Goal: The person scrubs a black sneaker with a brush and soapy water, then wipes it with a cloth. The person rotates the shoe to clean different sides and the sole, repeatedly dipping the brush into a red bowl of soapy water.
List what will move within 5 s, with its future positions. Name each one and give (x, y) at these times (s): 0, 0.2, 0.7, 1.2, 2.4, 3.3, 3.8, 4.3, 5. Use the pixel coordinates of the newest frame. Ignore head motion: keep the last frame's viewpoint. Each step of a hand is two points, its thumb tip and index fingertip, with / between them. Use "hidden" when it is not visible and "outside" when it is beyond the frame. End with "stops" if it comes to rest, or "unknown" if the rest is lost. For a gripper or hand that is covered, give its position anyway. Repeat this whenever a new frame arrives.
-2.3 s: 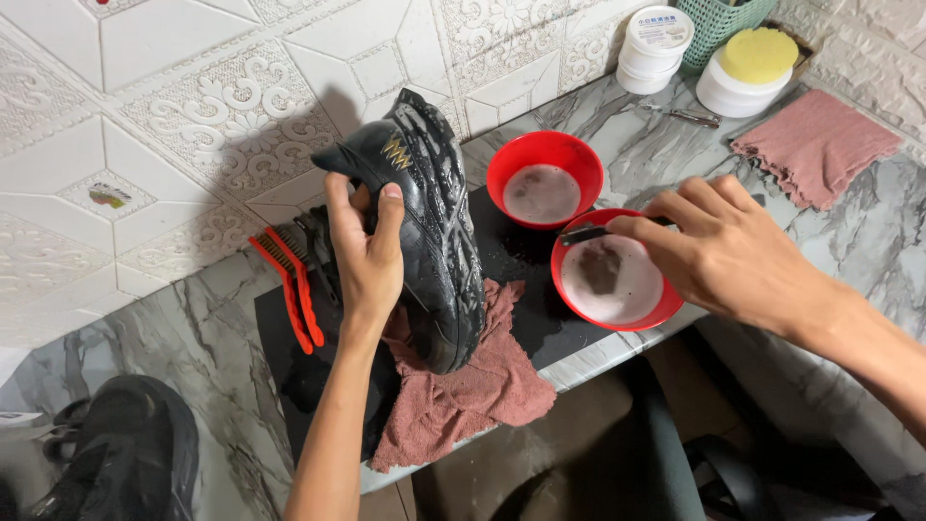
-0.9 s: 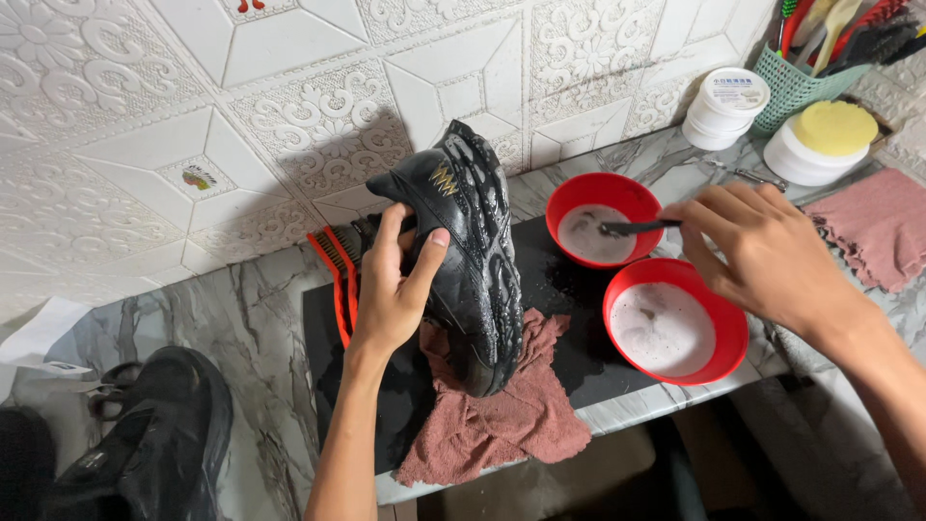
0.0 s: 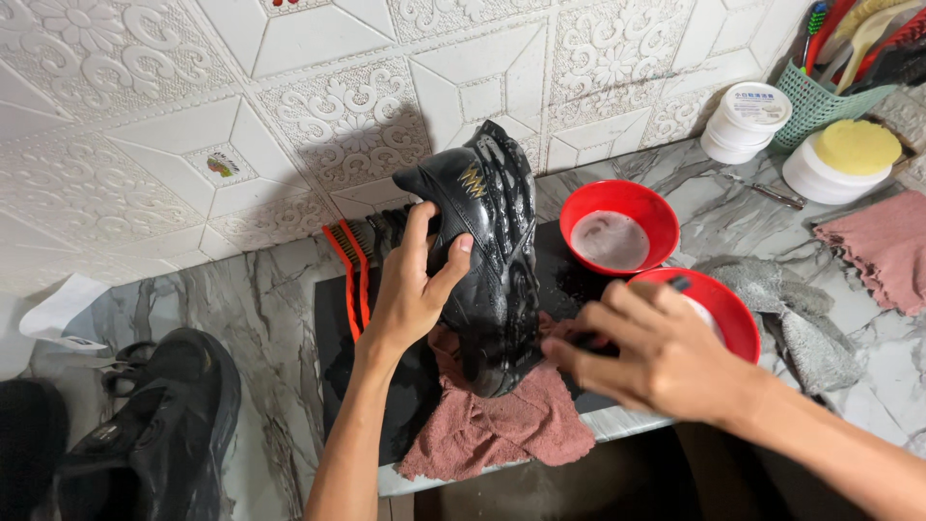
black sneaker with soapy sole: (489, 258) (486, 259) (473, 254) (471, 253) (465, 250) (474, 253) stops
small black scrubbing brush: (586, 336) (580, 304) (651, 225) (702, 326) (563, 368) (599, 225) (651, 228) (682, 301) (554, 281)
left hand: (469, 251)/(452, 232) (466, 249)/(451, 230) (465, 252)/(439, 237) (467, 246)/(440, 236) (451, 239)/(427, 217) (468, 249)/(444, 222) (469, 248)/(437, 237) (473, 248)/(447, 234) (477, 255)/(445, 241)
right hand: (569, 379)/(550, 352) (559, 347)/(549, 324) (662, 243)/(650, 227) (722, 343)/(713, 325) (545, 411)/(542, 400) (599, 261)/(595, 234) (657, 251)/(645, 230) (712, 321)/(695, 298) (554, 308)/(546, 293)

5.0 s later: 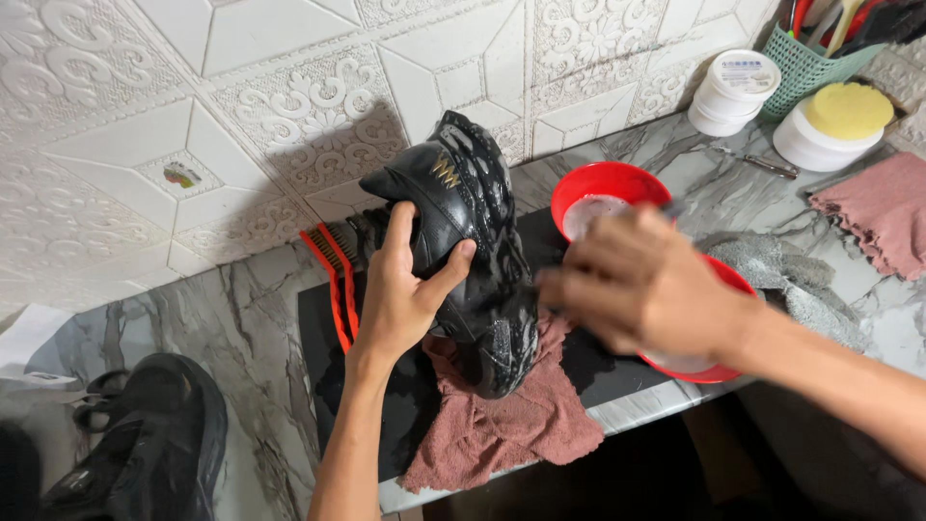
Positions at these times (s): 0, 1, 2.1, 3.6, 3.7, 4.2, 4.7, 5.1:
black sneaker with soapy sole: (469, 249) (469, 255) (474, 266) (475, 268) (476, 270) (479, 268) (481, 267) (493, 269)
small black scrubbing brush: (557, 278) (690, 274) (583, 344) (707, 273) (704, 273) (674, 235) (557, 320) (566, 335)
left hand: (471, 255)/(435, 242) (461, 248)/(435, 234) (467, 248)/(443, 232) (468, 251)/(445, 234) (468, 252)/(443, 234) (475, 253)/(452, 239) (477, 255)/(446, 241) (497, 272)/(462, 251)
right hand: (560, 308)/(549, 292) (724, 298)/(692, 267) (597, 380)/(573, 351) (716, 295)/(700, 280) (721, 290)/(702, 279) (712, 256)/(685, 240) (569, 355)/(557, 326) (566, 394)/(551, 363)

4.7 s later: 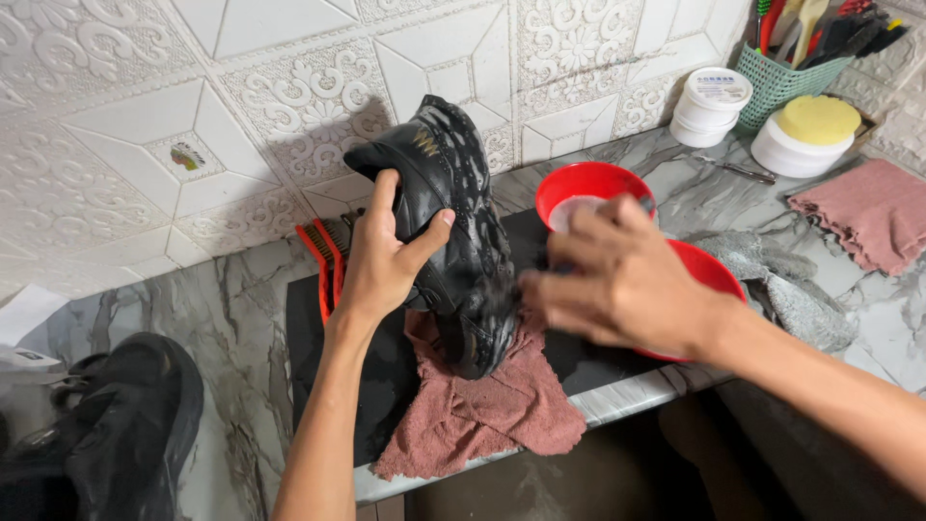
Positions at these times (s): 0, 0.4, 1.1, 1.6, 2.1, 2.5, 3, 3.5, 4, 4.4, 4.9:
black sneaker with soapy sole: (456, 234) (466, 233) (448, 236) (433, 233) (444, 233) (449, 232) (457, 237) (418, 250) (406, 261) (429, 256) (403, 212)
small black scrubbing brush: (528, 284) (536, 296) (528, 296) (541, 355) (539, 346) (517, 238) (514, 189) (643, 171) (688, 281) (681, 250) (585, 293)
left hand: (451, 220)/(423, 209) (468, 234)/(437, 216) (441, 217)/(418, 206) (424, 211)/(402, 188) (436, 217)/(416, 190) (444, 222)/(421, 202) (454, 230)/(432, 212) (416, 313)/(422, 288) (390, 365)/(420, 335) (463, 336)/(467, 286) (467, 251)/(440, 225)
right hand: (539, 319)/(528, 290) (535, 355)/(522, 328) (520, 319)/(525, 310) (518, 369)/(529, 371) (508, 367)/(513, 360) (515, 256)/(531, 245) (506, 230)/(510, 210) (641, 199)/(649, 163) (731, 309)/(685, 278) (726, 270)/(689, 252) (583, 327)/(572, 305)

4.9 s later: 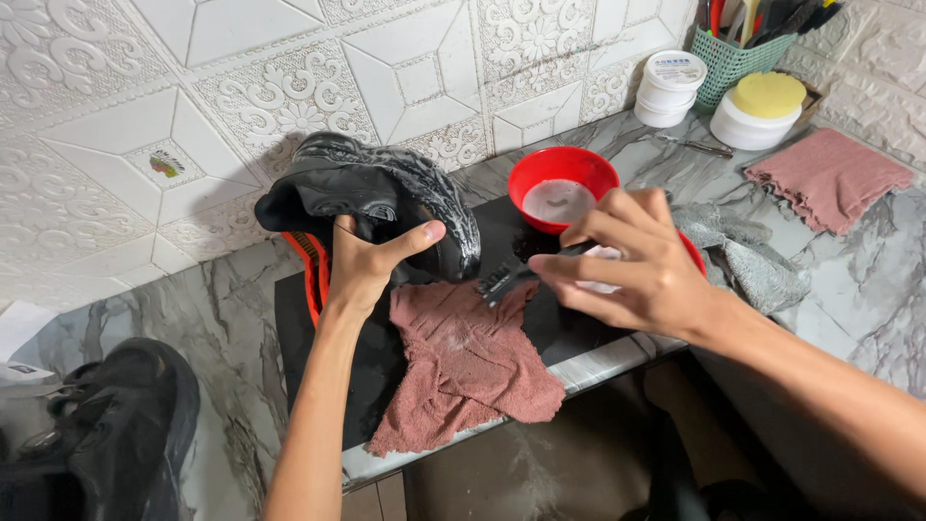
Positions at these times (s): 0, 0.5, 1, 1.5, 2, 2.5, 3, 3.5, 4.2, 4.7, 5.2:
black sneaker with soapy sole: (376, 200) (374, 199) (374, 196) (382, 192) (396, 190) (397, 191) (381, 193) (352, 213) (361, 237) (374, 243) (403, 248)
small black scrubbing brush: (550, 263) (527, 277) (515, 277) (511, 283) (509, 277) (509, 273) (507, 284) (611, 194) (540, 253) (541, 236) (541, 219)
left hand: (439, 233)/(413, 211) (447, 239)/(424, 215) (430, 255)/(403, 216) (422, 250)/(399, 246) (447, 255)/(415, 273) (449, 255)/(412, 275) (428, 231)/(407, 247) (379, 224)/(368, 215) (450, 272)/(390, 227) (443, 257)/(371, 229) (446, 273)/(418, 256)
right hand: (549, 294)/(539, 275) (510, 313)/(499, 295) (514, 302)/(514, 296) (513, 316)/(499, 306) (502, 312)/(500, 303) (499, 307)/(500, 298) (506, 315)/(515, 311) (626, 209)/(615, 190) (547, 276)/(537, 260) (550, 254)/(548, 249) (548, 231)/(556, 239)

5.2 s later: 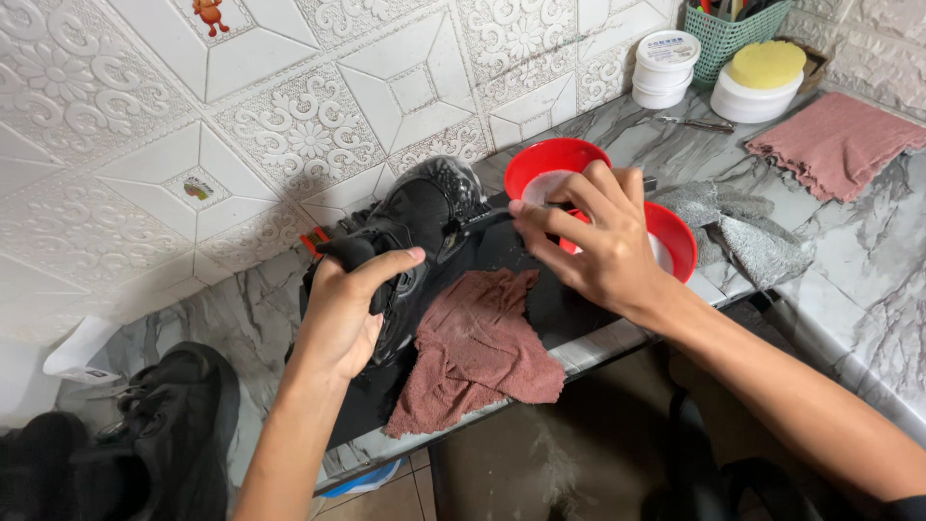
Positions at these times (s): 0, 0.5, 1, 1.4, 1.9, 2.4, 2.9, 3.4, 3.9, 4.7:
black sneaker with soapy sole: (394, 249) (396, 265) (396, 257) (393, 261) (383, 261) (346, 252) (371, 237) (381, 242) (387, 259) (354, 254)
small black scrubbing brush: (514, 211) (639, 245) (511, 241) (469, 276) (477, 271) (631, 234) (546, 265) (537, 289) (523, 308) (505, 277)
left hand: (433, 268)/(409, 255) (426, 297)/(421, 267) (432, 274)/(429, 254) (427, 263)/(418, 251) (401, 263)/(385, 258) (377, 282)/(361, 293) (441, 268)/(417, 242) (440, 310)/(390, 237) (435, 357)/(397, 271) (415, 288)/(368, 243)
right hand: (522, 222)/(529, 229) (647, 249)/(641, 247) (535, 257)/(543, 273) (498, 287)/(482, 288) (497, 285)/(502, 294) (642, 242)/(633, 234) (556, 288)/(550, 268) (525, 324)/(521, 318) (517, 358)/(499, 345) (501, 307)/(495, 295)

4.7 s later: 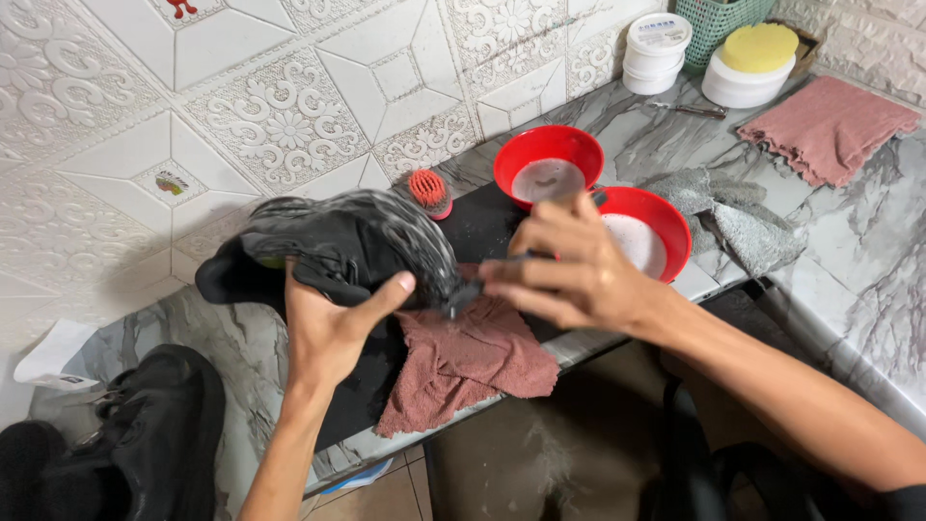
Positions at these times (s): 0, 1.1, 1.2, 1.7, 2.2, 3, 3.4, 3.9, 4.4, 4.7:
black sneaker with soapy sole: (340, 249) (338, 269) (332, 269) (360, 279) (331, 230) (399, 263) (399, 284) (386, 263) (371, 257) (380, 268)
small black scrubbing brush: (499, 272) (636, 216) (611, 201) (441, 256) (545, 174) (491, 243) (462, 198) (457, 240) (551, 128) (575, 149)
left hand: (405, 284)/(355, 237) (384, 326)/(366, 323) (366, 310)/(357, 303) (358, 290)/(344, 267) (377, 298)/(345, 254) (399, 267)/(401, 241) (397, 275)/(403, 264) (386, 259)/(385, 247) (362, 270)/(373, 262) (372, 296)/(351, 327)
right hand: (496, 304)/(489, 291) (647, 228)/(633, 215) (624, 226)/(610, 200) (475, 278)/(481, 274) (567, 196)/(539, 173) (513, 228)/(475, 243) (467, 212)/(474, 204) (473, 260)/(501, 249) (578, 127)/(562, 122) (591, 155)/(581, 144)

